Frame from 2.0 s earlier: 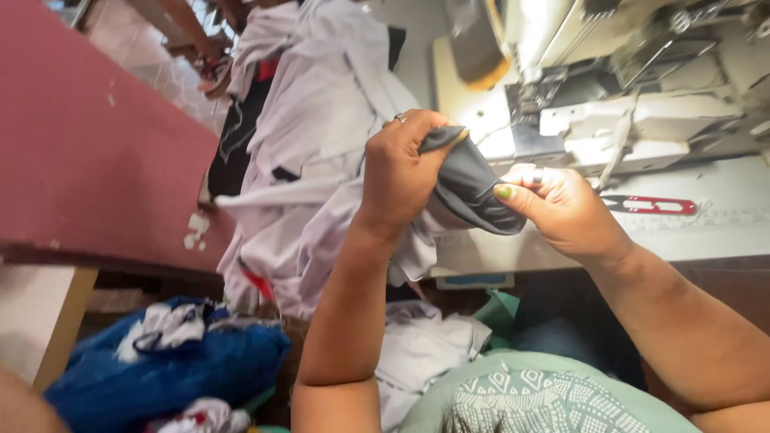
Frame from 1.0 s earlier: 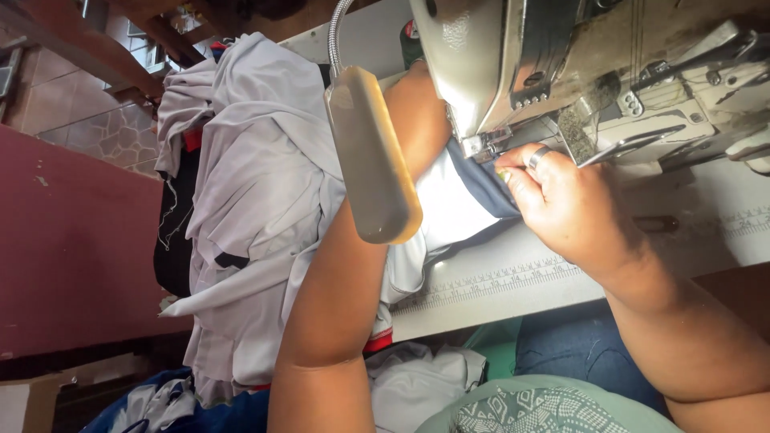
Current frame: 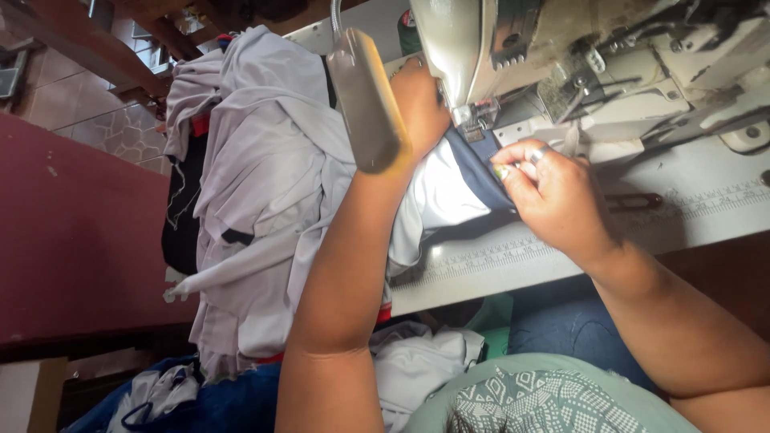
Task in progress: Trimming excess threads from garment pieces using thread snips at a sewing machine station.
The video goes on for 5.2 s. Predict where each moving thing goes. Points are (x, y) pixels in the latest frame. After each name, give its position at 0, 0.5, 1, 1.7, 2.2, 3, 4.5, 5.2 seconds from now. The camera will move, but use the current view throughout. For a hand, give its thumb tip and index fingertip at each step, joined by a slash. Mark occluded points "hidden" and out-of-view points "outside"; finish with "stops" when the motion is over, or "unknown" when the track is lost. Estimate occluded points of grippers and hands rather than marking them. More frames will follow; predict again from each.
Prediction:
white garment with dark cuff: (445, 192) (411, 263) (369, 260) (389, 279) (369, 222) (352, 226) (374, 249) (360, 211)
left hand: (452, 92)/(450, 78) (494, 204)/(475, 196) (468, 234)/(445, 190) (464, 232)/(463, 213) (494, 254)/(460, 216) (489, 224)/(474, 161) (424, 209)/(413, 191) (485, 241)/(486, 164)
right hand: (506, 168)/(499, 165) (529, 199)/(527, 170) (373, 266)/(349, 259) (490, 166)/(482, 170) (519, 233)/(506, 219) (520, 211)/(508, 192) (489, 218)/(481, 194) (491, 240)/(491, 231)

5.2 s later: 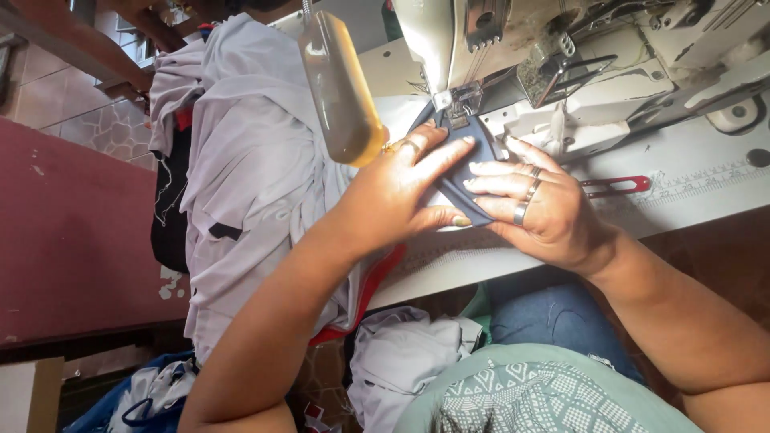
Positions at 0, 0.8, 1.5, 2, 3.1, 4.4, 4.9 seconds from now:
white garment with dark cuff: (343, 192) (332, 183) (321, 183) (331, 192) (319, 186) (337, 209) (333, 211)
left hand: (467, 219)/(467, 141) (459, 196)/(436, 194) (447, 222)/(418, 212) (463, 214)/(439, 196) (438, 196)/(423, 176) (445, 176)/(456, 162) (430, 177)/(450, 150)
right hand: (473, 217)/(472, 208) (478, 192)/(467, 188) (486, 178)/(473, 187) (483, 180)/(469, 184) (473, 185)/(469, 187) (493, 170)/(489, 168) (498, 163)/(495, 159)

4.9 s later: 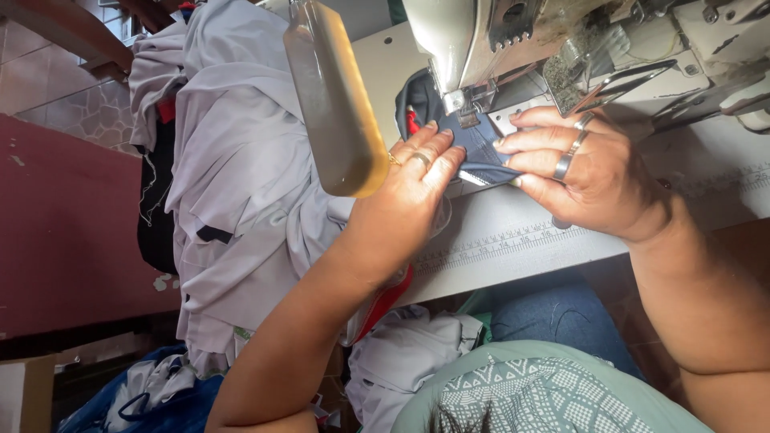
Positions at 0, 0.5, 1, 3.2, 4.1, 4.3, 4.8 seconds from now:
white garment with dark cuff: (331, 219) (377, 263) (373, 252) (325, 200) (330, 214) (317, 210) (332, 185)
red thread snips: (634, 190) (634, 190) (634, 190) (634, 190) (634, 190) (634, 190) (603, 191)
left hand: (437, 180)/(459, 152) (439, 177)/(463, 152) (426, 154)/(454, 137) (423, 149)/(446, 126) (465, 157)/(454, 165) (393, 92)/(377, 97) (391, 97)/(402, 71)
right hand: (514, 169)/(511, 165) (518, 159)/(507, 165) (504, 155)/(491, 158) unknown

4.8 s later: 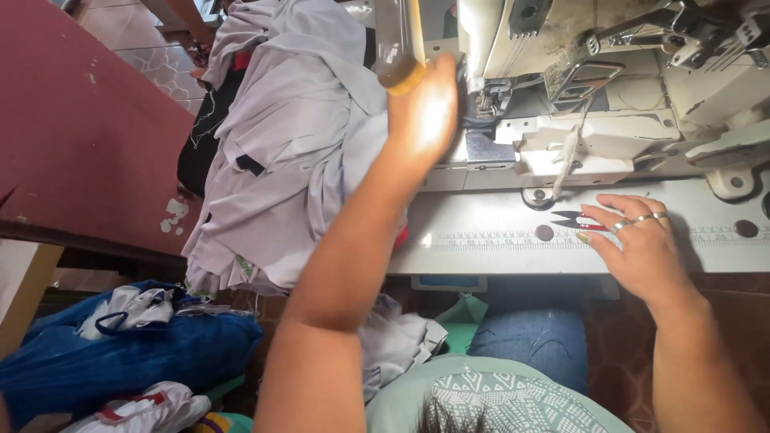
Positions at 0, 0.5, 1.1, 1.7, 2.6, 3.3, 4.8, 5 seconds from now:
white garment with dark cuff: (361, 156) (380, 174) (337, 176) (348, 165) (334, 175) (333, 173) (346, 167) (343, 173)
red thread snips: (587, 223) (603, 224) (450, 208) (460, 213) (455, 150) (493, 142) (482, 155) (461, 151)
left hand: (429, 96)/(444, 78) (405, 88)/(381, 47) (413, 149)/(418, 116) (437, 141)/(429, 142) (400, 125)/(409, 127) (424, 167)/(432, 147) (425, 155)/(432, 153) (422, 154)/(426, 160)
right hand: (587, 236)/(585, 212) (613, 219)/(603, 218) (448, 198)/(453, 197) (460, 204)/(470, 207) (448, 157)/(448, 134) (493, 153)/(490, 122) (483, 159)/(487, 143) (466, 162)/(467, 146)

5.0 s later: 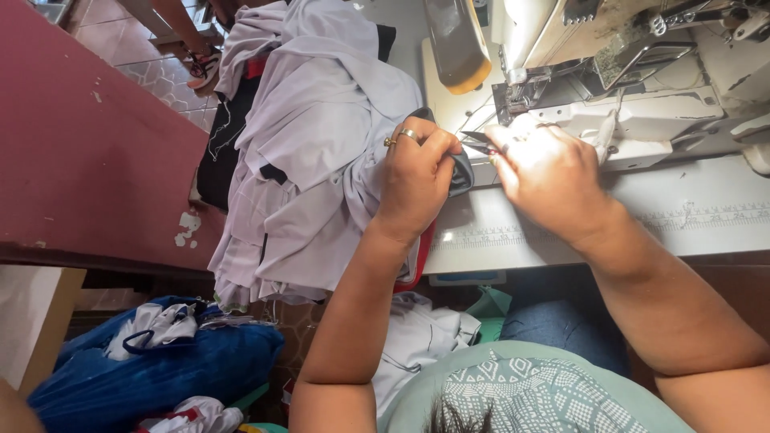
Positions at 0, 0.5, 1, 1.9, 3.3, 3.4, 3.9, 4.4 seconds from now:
white garment with dark cuff: (367, 174) (382, 178) (387, 196) (395, 230) (400, 228) (399, 227) (396, 223) (393, 209)
red thread snips: (487, 143) (507, 179) (439, 243) (481, 271) (491, 259) (482, 247) (466, 259) (463, 258)
left hand: (446, 150)/(452, 156) (414, 222)/(405, 218) (394, 258)/(378, 230) (421, 271)/(421, 265) (443, 273)/(446, 271) (426, 268)/(427, 266) (424, 265)/(426, 261) (417, 254)/(405, 236)
right hand: (493, 154)/(494, 138) (492, 198)/(490, 169) (421, 260)/(416, 244) (476, 288)/(471, 267) (475, 278)/(477, 260) (477, 271)/(484, 248) (467, 266)/(465, 251) (455, 272)/(458, 257)

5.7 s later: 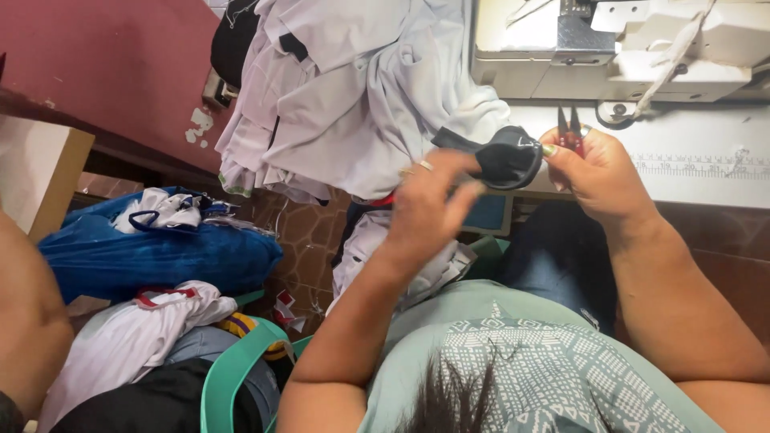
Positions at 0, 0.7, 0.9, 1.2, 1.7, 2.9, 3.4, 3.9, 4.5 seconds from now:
white garment with dark cuff: (439, 108) (429, 69) (428, 69) (422, 71) (412, 64) (412, 100) (414, 109) (379, 106) (448, 188)
red thread snips: (570, 135) (555, 125) (549, 114) (548, 108) (514, 139) (619, 144) (634, 139) (636, 133) (642, 129)
left hand: (484, 197)/(479, 182) (486, 91)/(489, 88) (461, 89)/(474, 86) (476, 126)/(484, 108) (467, 104)/(472, 106) (502, 207)/(525, 192) (291, 166)/(280, 172) (105, 69)/(97, 59) (462, 253)/(481, 220)
right hand: (546, 149)/(542, 155) (525, 155)/(524, 142) (520, 144)/(518, 132) (519, 137)/(516, 125) (507, 154)/(504, 116) (608, 150)/(611, 117) (616, 148)/(623, 119) (619, 140)/(630, 111) (635, 140)/(635, 111)

